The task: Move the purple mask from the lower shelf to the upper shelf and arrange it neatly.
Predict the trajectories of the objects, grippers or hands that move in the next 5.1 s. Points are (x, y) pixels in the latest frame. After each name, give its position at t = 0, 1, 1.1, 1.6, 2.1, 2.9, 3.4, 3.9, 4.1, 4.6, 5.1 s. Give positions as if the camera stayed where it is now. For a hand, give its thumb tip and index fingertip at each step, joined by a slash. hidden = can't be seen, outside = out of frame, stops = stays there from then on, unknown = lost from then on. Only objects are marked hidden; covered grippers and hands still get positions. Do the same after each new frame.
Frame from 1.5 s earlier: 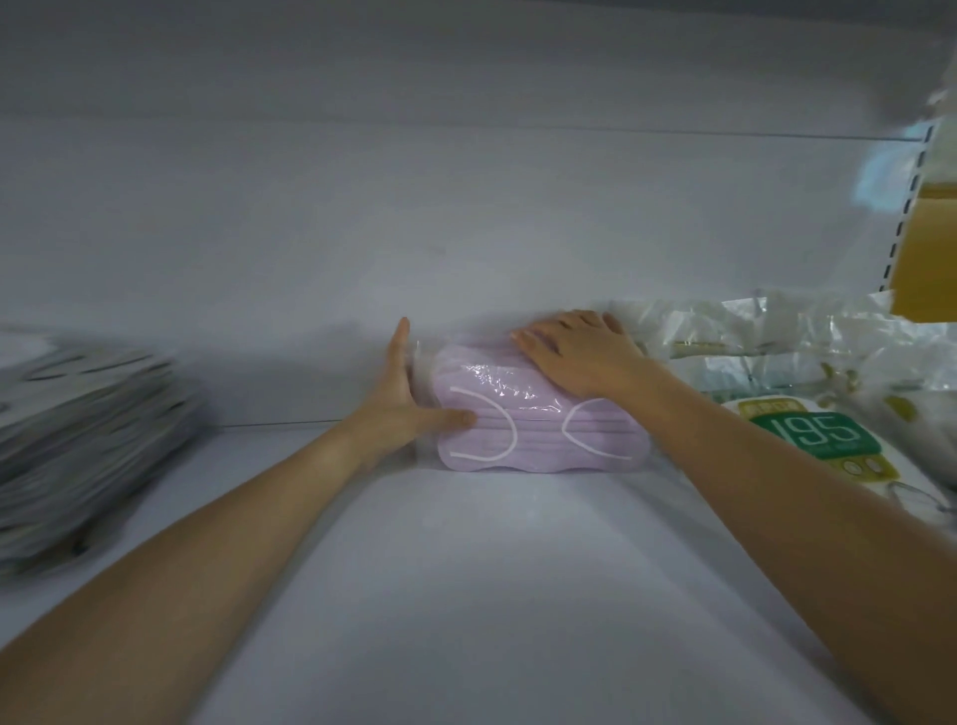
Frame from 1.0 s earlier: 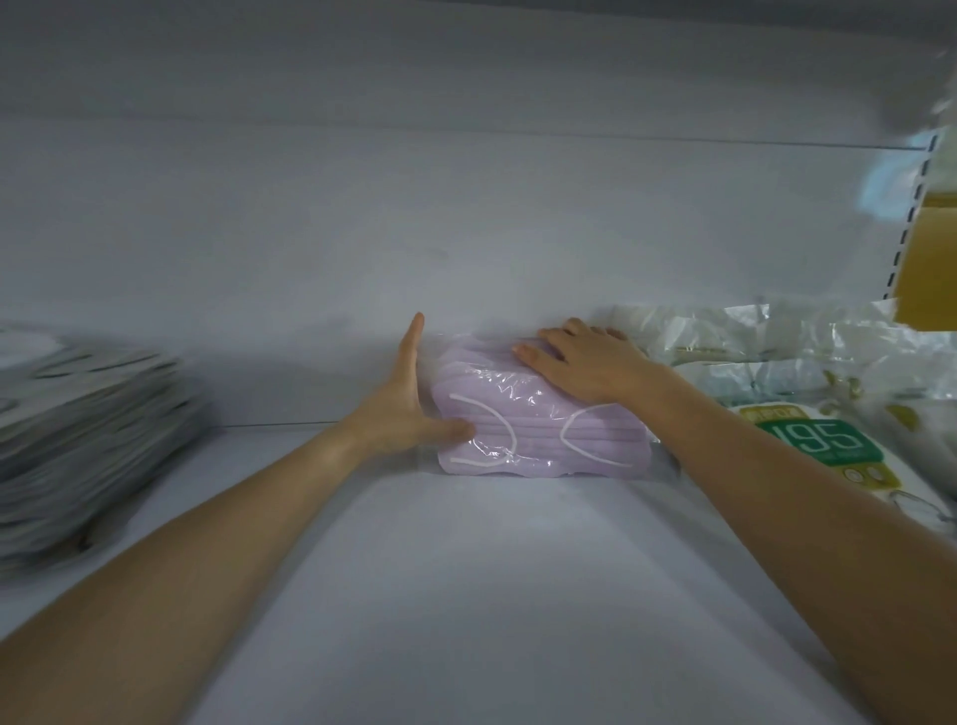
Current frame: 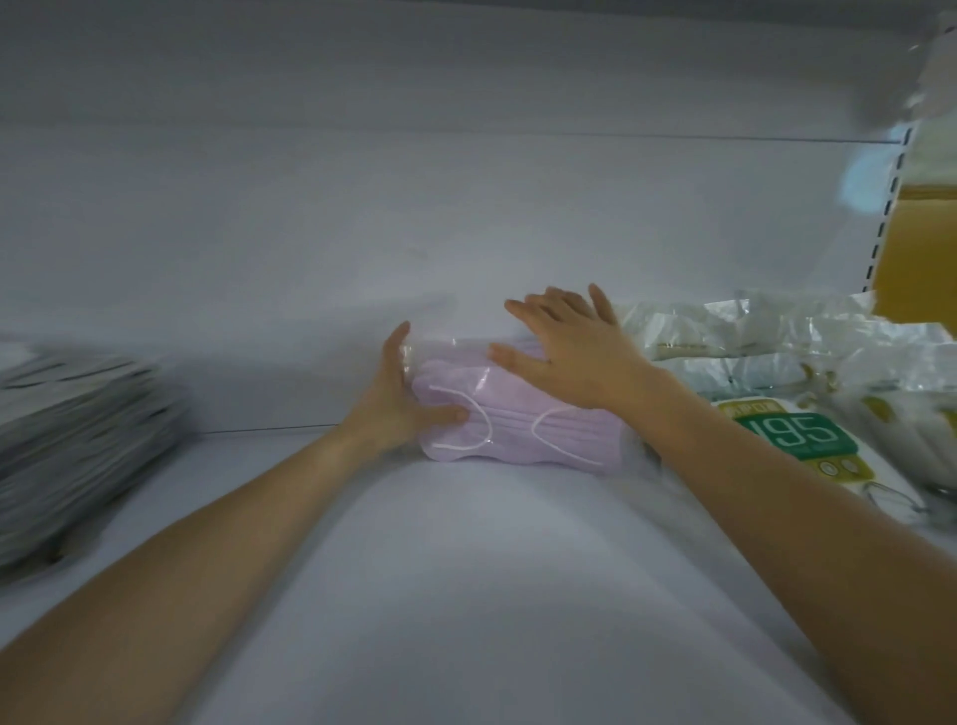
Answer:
stack of wrapped purple masks: (517, 408) (520, 399) (516, 411) (515, 415) (517, 420) (522, 427) (519, 435) (525, 442) (529, 446) stops
left hand: (478, 419)/(413, 329) (474, 422)/(448, 351) (476, 437)/(445, 368) (473, 412)/(406, 322) (482, 425)/(411, 331) (478, 426)/(432, 340) (502, 428)/(484, 378) (507, 418)/(482, 367) (503, 408)/(480, 356) (501, 422)/(472, 376) (505, 421)/(474, 374)
right hand: (494, 350)/(507, 298) (517, 374)/(509, 310) (511, 386)/(500, 324) (507, 382)/(507, 333) (505, 397)/(507, 348) (507, 403)/(510, 350) (525, 414)/(523, 368) (531, 400)/(539, 351) (533, 398)/(543, 353) (538, 388)/(553, 354) (542, 385)/(558, 349)

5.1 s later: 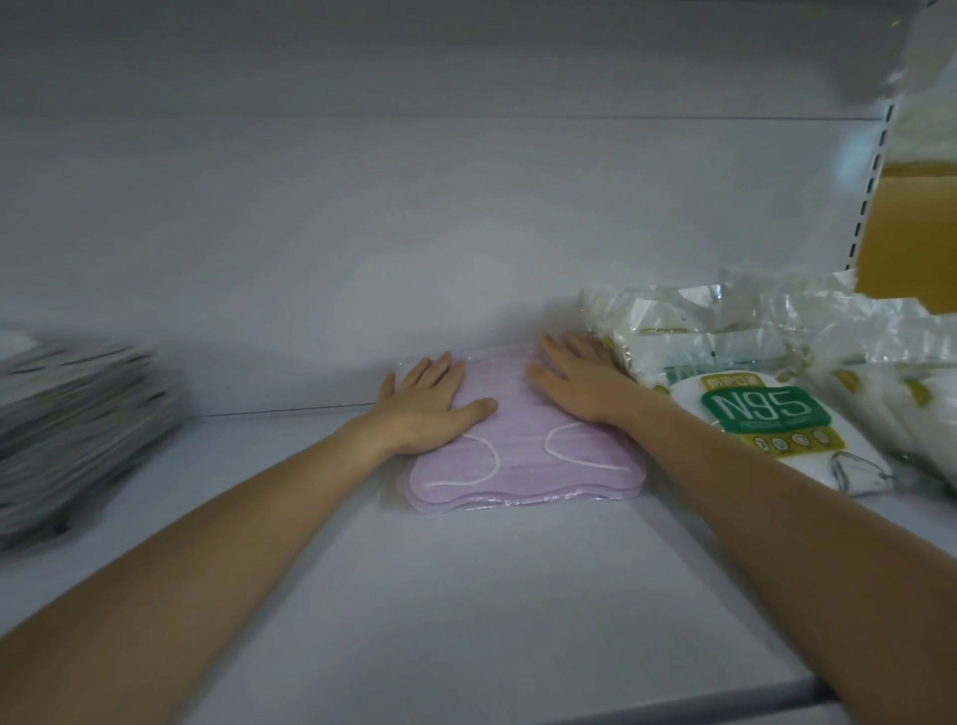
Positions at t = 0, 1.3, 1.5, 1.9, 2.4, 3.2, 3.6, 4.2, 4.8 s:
stack of wrapped purple masks: (517, 431) (543, 460) (537, 467) (547, 484) (545, 488) (544, 498) stops
left hand: (490, 400)/(462, 356) (503, 469)/(473, 432) (423, 376)/(411, 400) (452, 385)/(412, 346) (448, 372)/(426, 338) (451, 362)/(430, 331) (496, 399)/(476, 377) (501, 415)/(473, 385) (489, 408)/(455, 389)
right hand: (527, 365)/(544, 331) (518, 473)/(510, 433) (540, 437)/(524, 399) (504, 409)/(510, 363) (503, 406)/(509, 362) (502, 388)/(516, 346) (504, 402)/(523, 374) (506, 397)/(530, 369) (502, 401)/(520, 383)

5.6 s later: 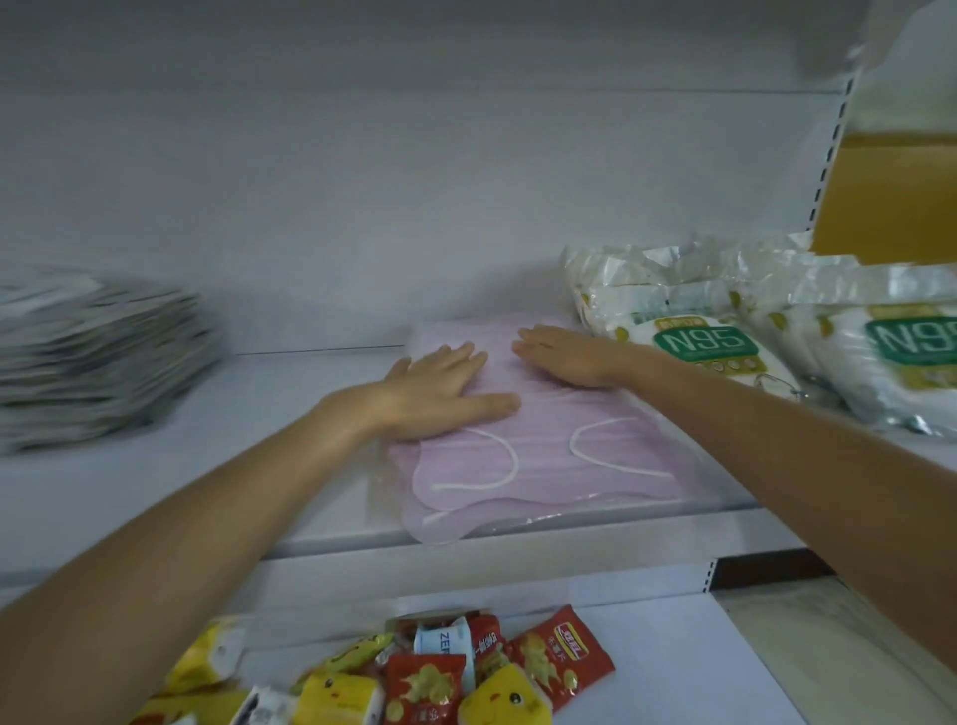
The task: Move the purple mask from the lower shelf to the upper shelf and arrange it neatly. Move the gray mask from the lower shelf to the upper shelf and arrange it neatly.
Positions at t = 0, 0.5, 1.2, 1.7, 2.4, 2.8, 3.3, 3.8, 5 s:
stack of wrapped purple masks: (523, 423) (534, 411) (518, 406) (523, 403) (532, 413) stops
stack of wrapped gray masks: (102, 366) (102, 366) (102, 366) (102, 366) (102, 366) (102, 366) (102, 366) (156, 346) (252, 363)
left hand: (515, 411)/(484, 360) (512, 507)/(485, 401) (490, 518)/(497, 413) (510, 519)/(500, 407) (344, 369)/(313, 288) (25, 460)/outside (52, 447)/(17, 306) (98, 408)/(72, 310) (175, 365)/(169, 268)
right hand: (515, 352)/(519, 339) (532, 444)/(515, 385) (595, 523)/(527, 439) (590, 499)/(534, 422) (423, 396)/(393, 314) (70, 451)/(65, 295) (110, 416)/(88, 292) (118, 376)/(206, 314) (285, 365)/(253, 319)

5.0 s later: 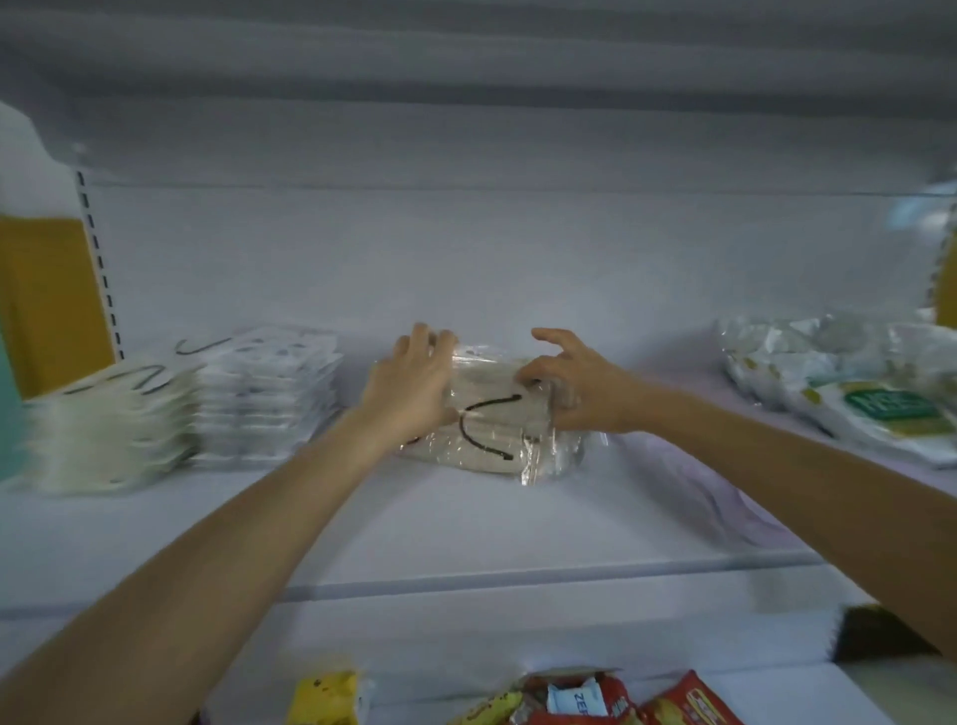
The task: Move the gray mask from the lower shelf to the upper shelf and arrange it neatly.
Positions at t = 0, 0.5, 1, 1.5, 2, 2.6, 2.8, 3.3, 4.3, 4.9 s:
stack of wrapped gray masks: (481, 413) (474, 422) (479, 416) (482, 418) (485, 421) (494, 421) (496, 412) (493, 410) (495, 393) (501, 390)
left hand: (458, 413)/(455, 334) (442, 431)/(514, 338) (465, 427)/(473, 362) (428, 437)/(460, 373) (428, 449)/(442, 377) (435, 457)/(424, 362) (443, 447)/(416, 353) (442, 439)/(396, 334) (449, 431)/(411, 361) (458, 430)/(423, 360)
right hand: (549, 415)/(517, 376) (549, 416)/(510, 410) (530, 427)/(523, 386) (542, 431)/(527, 365) (537, 436)/(524, 375) (552, 440)/(559, 348) (548, 434)/(554, 341) (550, 429)/(572, 327) (549, 416)/(577, 331) (559, 413)/(582, 338)

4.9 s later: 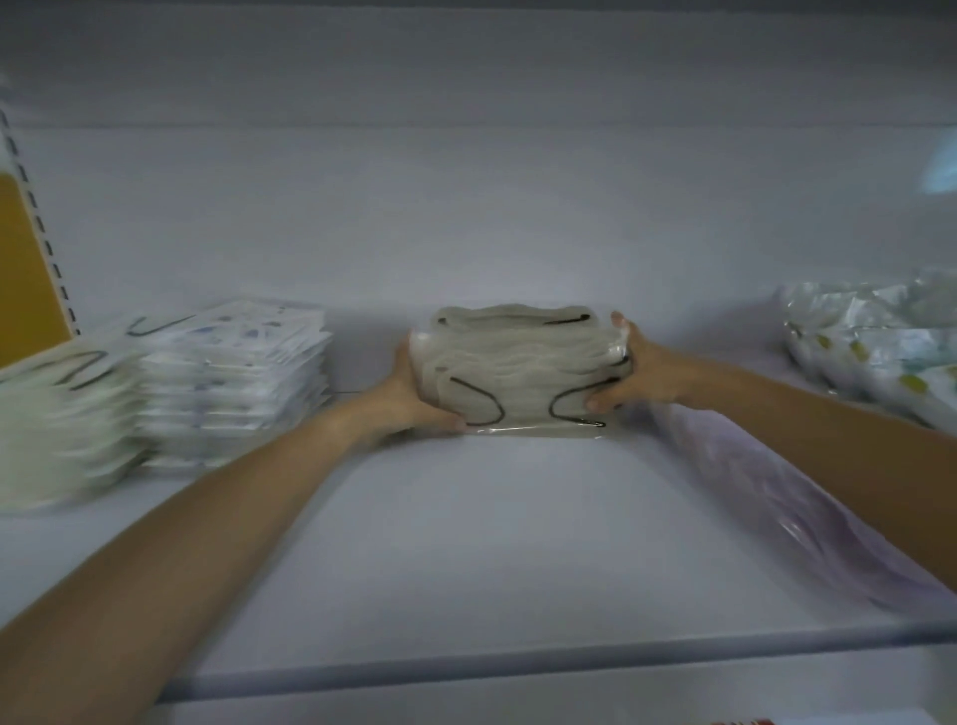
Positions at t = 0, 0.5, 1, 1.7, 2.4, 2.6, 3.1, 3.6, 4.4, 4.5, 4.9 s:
stack of wrapped gray masks: (520, 374) (510, 333) (513, 347) (523, 360) (524, 361) (525, 362) (525, 370) stops
left hand: (469, 426)/(428, 339) (460, 400)/(419, 316) (469, 402)/(442, 345) (483, 409)/(448, 342) (478, 407)/(445, 348) (480, 404)/(442, 348) (469, 400)/(392, 312) (477, 399)/(398, 322) (477, 404)/(396, 331) (481, 404)/(396, 329) (483, 388)/(400, 320)
right hand: (591, 403)/(618, 311) (588, 378)/(570, 320) (583, 387)/(603, 299) (548, 372)/(531, 288) (530, 369)/(533, 291) (530, 368)/(533, 298) (509, 345)/(522, 301) (508, 332)/(526, 310) (620, 232)/(611, 259) (657, 248)/(648, 266) (606, 276)/(604, 289)

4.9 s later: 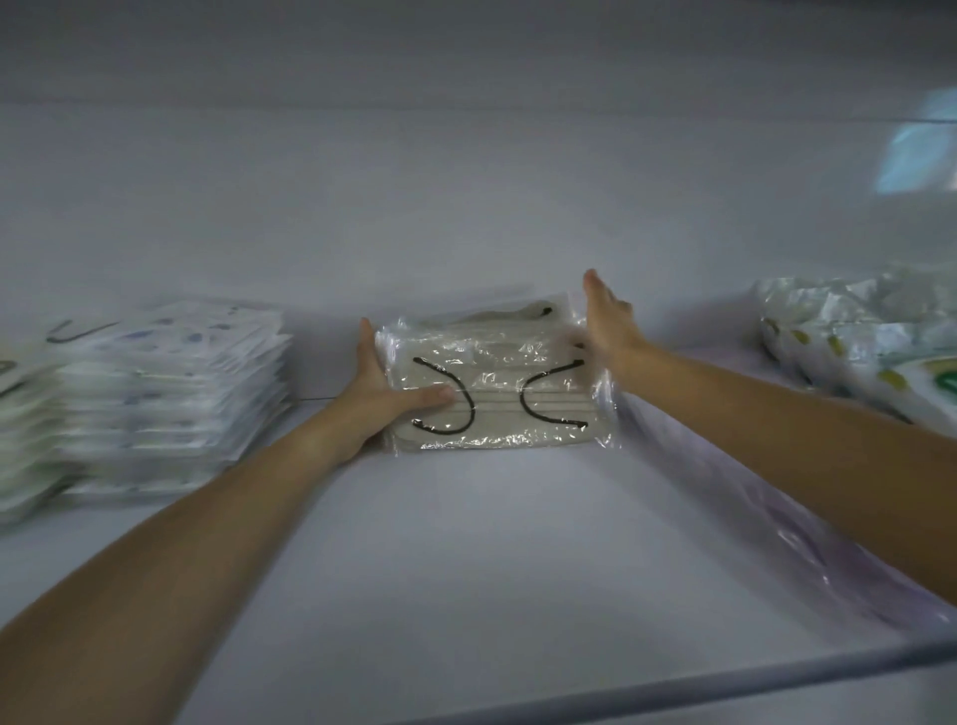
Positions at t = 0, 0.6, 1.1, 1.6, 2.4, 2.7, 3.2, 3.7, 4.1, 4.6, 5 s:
stack of wrapped gray masks: (498, 378) (500, 378) (496, 386) (501, 388) (504, 396) (505, 394) (508, 387) (513, 422) (517, 430) (526, 445) (534, 456)
left hand: (458, 393)/(368, 320) (454, 400)/(377, 311) (453, 414)/(382, 325) (459, 408)/(381, 327) (457, 409)/(402, 331) (455, 406)/(402, 325) (452, 386)/(406, 325) (456, 407)/(386, 344) (465, 420)/(416, 320) (508, 419)/(475, 379) (508, 422)/(471, 376)
right hand: (585, 271)/(582, 286) (573, 281)/(552, 317) (567, 284)/(563, 307) (471, 362)/(480, 322) (467, 361)/(483, 316) (472, 351)/(488, 306) (473, 335)/(490, 294) (469, 378)/(477, 350) (481, 374)/(495, 349) (504, 387)/(519, 367) (498, 376)/(517, 343)

